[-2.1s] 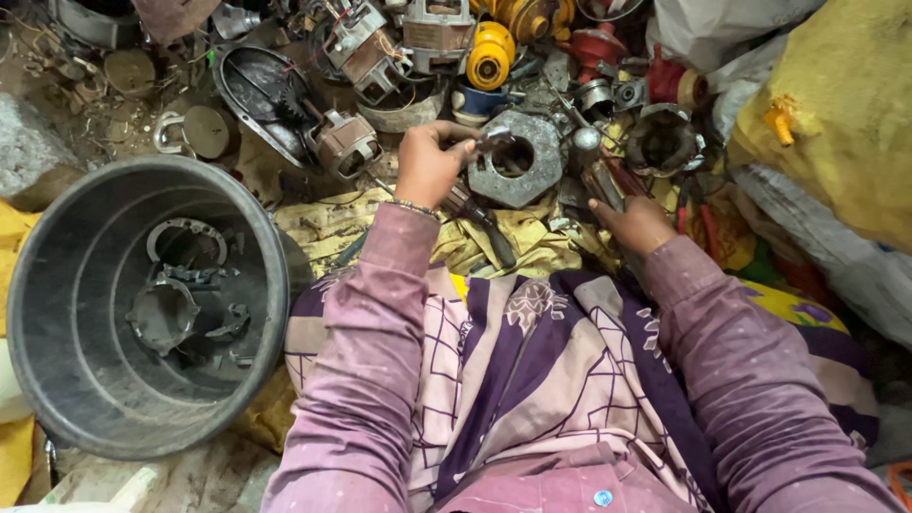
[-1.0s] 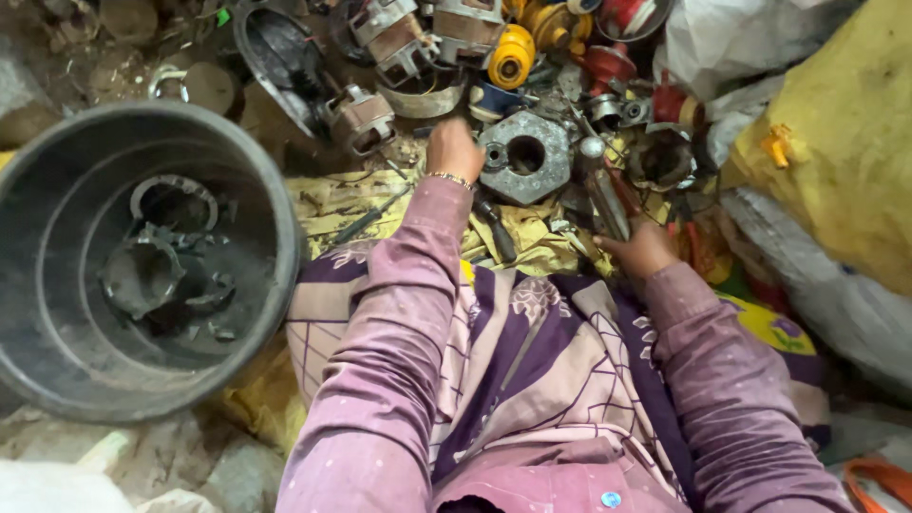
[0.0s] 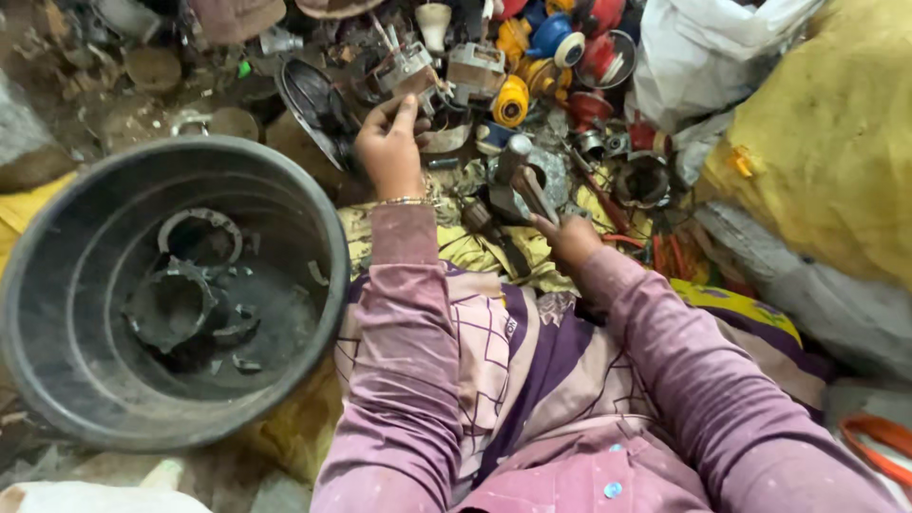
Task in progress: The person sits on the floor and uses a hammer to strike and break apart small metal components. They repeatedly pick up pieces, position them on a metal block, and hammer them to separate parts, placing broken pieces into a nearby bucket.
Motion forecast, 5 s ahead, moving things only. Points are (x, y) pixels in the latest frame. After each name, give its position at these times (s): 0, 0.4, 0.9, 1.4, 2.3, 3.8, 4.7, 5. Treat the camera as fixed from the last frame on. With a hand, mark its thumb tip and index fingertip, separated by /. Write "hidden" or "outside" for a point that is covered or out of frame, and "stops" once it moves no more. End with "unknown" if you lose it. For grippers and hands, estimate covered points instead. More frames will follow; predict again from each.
wooden-handled hammer: (532, 190) (760, 88) (547, 214) (613, 268) (602, 266) stops
small round metal component: (497, 187) (497, 187) (500, 183) (503, 180) (509, 160) (518, 156) (487, 189) (479, 188)
left hand: (409, 99)/(410, 97) (397, 101)/(403, 100) (409, 125)/(414, 126) (486, 174)/(482, 160) (482, 150)/(492, 152) (517, 169)/(507, 153) (475, 205)/(467, 197) (470, 209)/(457, 201)
right hand: (537, 223)/(553, 249) (731, 147)/(719, 159) (546, 241)/(570, 256) (603, 276)/(604, 300) (582, 277)/(587, 292) stops

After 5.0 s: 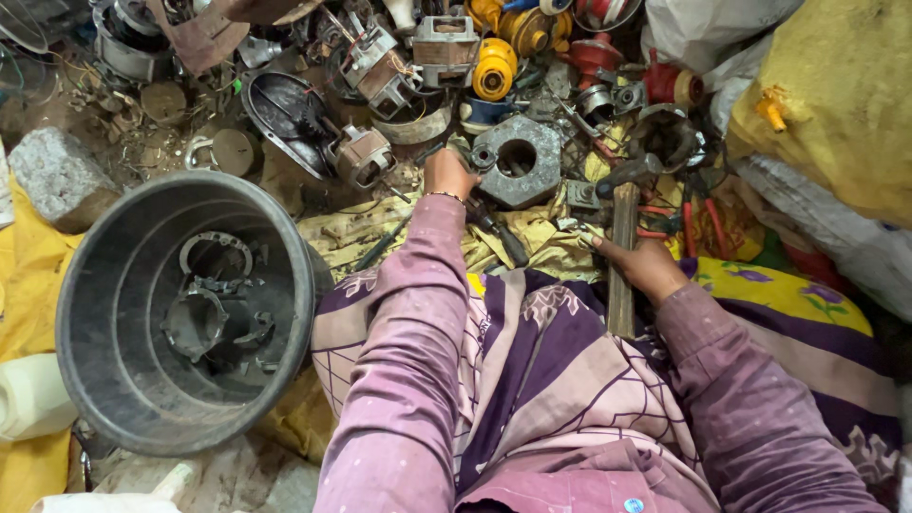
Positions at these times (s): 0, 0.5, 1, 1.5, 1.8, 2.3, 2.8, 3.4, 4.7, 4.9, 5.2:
wooden-handled hammer: (624, 225) (633, 213) (584, 148) (518, 172) (556, 151) (533, 150) (632, 215) (638, 227) stops
small round metal component: (483, 155) (488, 153) (488, 153) (488, 153) (488, 153) (488, 153) (472, 160) (457, 166) (473, 131) (496, 129) (513, 140)
left hand: (478, 179)/(464, 173) (440, 123)/(434, 121) (412, 118)/(420, 124) (412, 112)/(421, 119) (406, 116)/(411, 115) (378, 132)/(370, 127) (448, 141)/(443, 135) (454, 169)/(437, 160) (473, 121)/(474, 121) (480, 110)/(485, 109) (494, 115)/(509, 110)
right hand: (598, 242)/(616, 261) (623, 223)/(614, 231) (581, 202)/(584, 195) (533, 210)/(549, 225) (563, 201)/(570, 216) (530, 180)/(566, 168) (622, 239)/(631, 265) (615, 246)/(614, 259) stops

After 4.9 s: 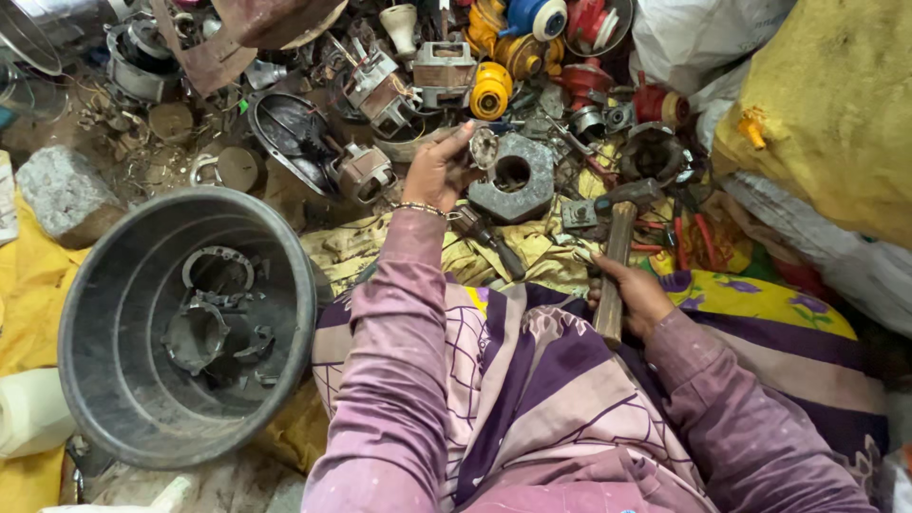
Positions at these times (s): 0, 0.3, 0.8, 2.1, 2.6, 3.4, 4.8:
wooden-handled hammer: (618, 239) (619, 240) (619, 240) (618, 242) (616, 243) (613, 247) (550, 198)
small round metal component: (482, 147) (497, 156) (499, 159) (459, 169) (467, 170) (477, 179) (490, 166)
left hand: (466, 129)/(472, 129) (479, 133)/(493, 129) (482, 129)/(492, 136) (468, 180)/(447, 172) (463, 180)/(461, 158) (469, 190)/(463, 173) (386, 128)/(392, 132)
right hand: (598, 257)/(595, 271) (598, 257)/(595, 271) (597, 257)/(596, 270) (598, 260)/(597, 273) (597, 259)/(596, 274) (595, 261)/(594, 276) (558, 230)/(577, 247)

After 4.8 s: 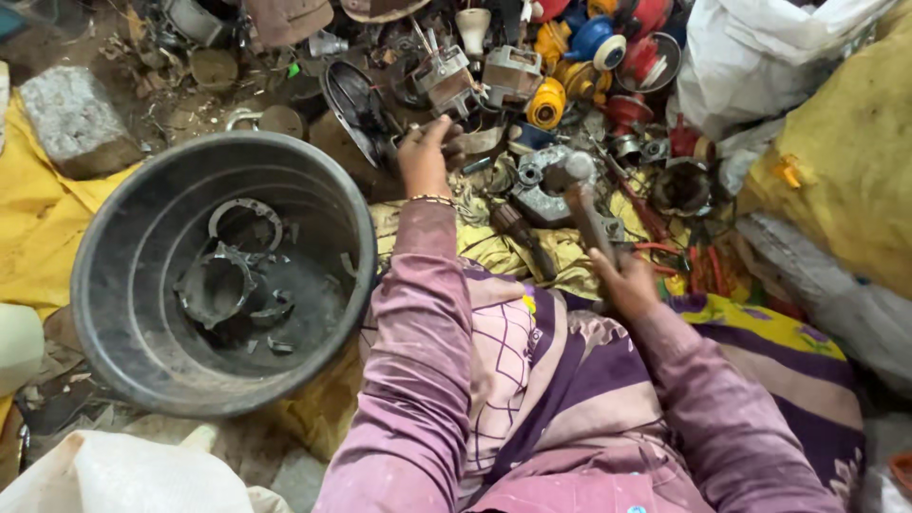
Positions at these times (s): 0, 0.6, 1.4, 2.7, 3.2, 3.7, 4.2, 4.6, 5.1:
wooden-handled hammer: (589, 217) (562, 208) (585, 159) (605, 259) stops
small round metal component: (529, 174) (529, 174) (529, 174) hidden (624, 239) (623, 228) (625, 210) (538, 103) (516, 113)
left hand: (443, 118)/(446, 123) (434, 118)/(439, 124) (429, 116)/(432, 119) (552, 217)/(553, 229) (596, 239)/(595, 246) (579, 219)/(576, 230) (567, 218)/(563, 216) (453, 119)/(451, 121) (461, 122)/(460, 126)
right hand: (586, 249)/(597, 269) (560, 241)/(587, 252) (585, 200)/(585, 206) (629, 249)/(615, 246) (617, 257)/(604, 252) (608, 262)/(605, 249) (680, 287)/(701, 257) (694, 362)/(711, 319) (620, 347)/(621, 297)

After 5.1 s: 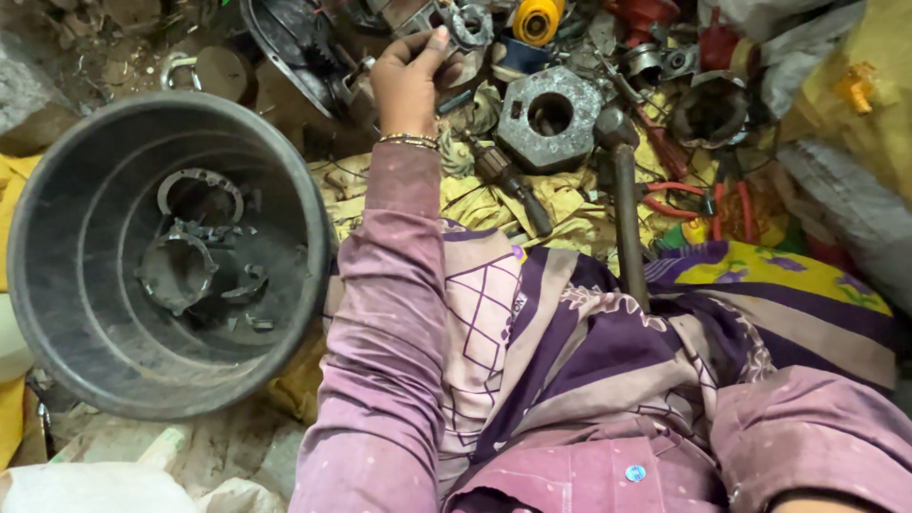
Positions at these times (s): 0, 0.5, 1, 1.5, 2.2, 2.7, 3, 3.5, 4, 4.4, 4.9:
wooden-handled hammer: (624, 197) (624, 197) (624, 168) (771, 48) (674, 40) (561, 154) (740, 20) (597, 151) (665, 188) stops
small round metal component: (467, 26) (496, 103) (511, 100) (546, 95) (546, 95) (546, 95) (546, 95) (546, 95) (568, 96) (551, 78) (553, 104)
left hand: (437, 31)/(439, 35) (483, 105)/(486, 97) (479, 100)/(478, 99) (443, 54)/(471, 107) (447, 49)/(470, 104) (440, 47)/(474, 86) (444, 47)/(474, 82) (437, 51)/(465, 100) (497, 110)/(501, 93) (488, 97)/(491, 98) (495, 101)/(491, 97)
right hand: (622, 342)/(623, 282) (661, 187)/(680, 147) (602, 210)/(631, 203) (671, 134)/(670, 119) (655, 136)/(644, 137) (567, 183)/(585, 208) (714, 141)/(680, 154) (601, 167)/(592, 204) (639, 207)/(636, 222) stops

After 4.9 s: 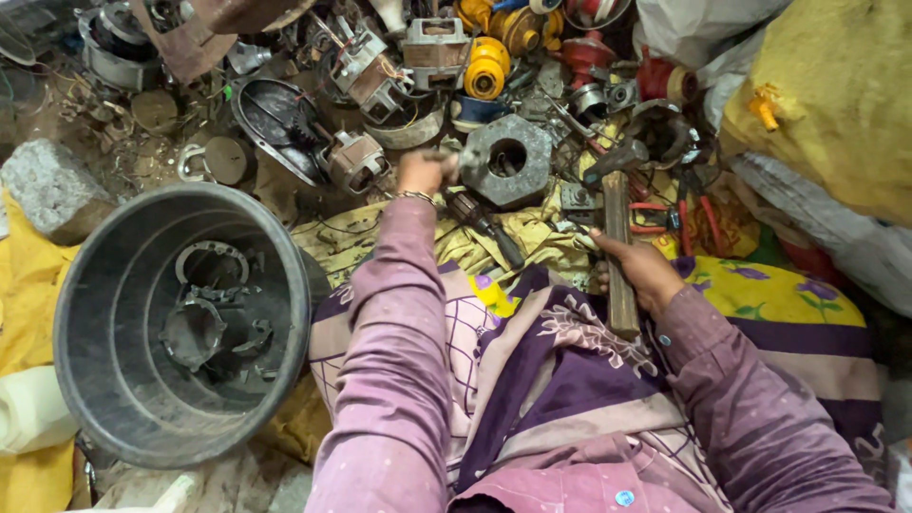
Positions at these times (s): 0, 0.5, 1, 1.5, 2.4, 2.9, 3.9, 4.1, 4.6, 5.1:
wooden-handled hammer: (617, 218) (612, 219) (614, 217) (610, 216) (504, 181) (490, 118) (509, 174) (510, 123) (506, 182) (535, 119)
small round metal component: (465, 162) (470, 154) (468, 141) (461, 163) (452, 167) (444, 160) (449, 167) stops
left hand: (457, 157)/(454, 154) (453, 156)/(451, 156) (450, 148)/(452, 144) (450, 170)/(448, 163) (459, 175)/(461, 170) (455, 162)/(462, 163) (415, 129)/(449, 147) (424, 131)/(472, 151) (421, 129)/(461, 158) (420, 130)/(475, 153)
right hand: (595, 233)/(596, 246) (591, 234)/(593, 248) (591, 236)/(593, 247) (589, 233)/(591, 245) (508, 216)/(526, 225) (493, 181)/(512, 184) (511, 207)/(531, 237) (518, 168)/(535, 202) (512, 218)/(541, 248) (517, 177)/(533, 185)

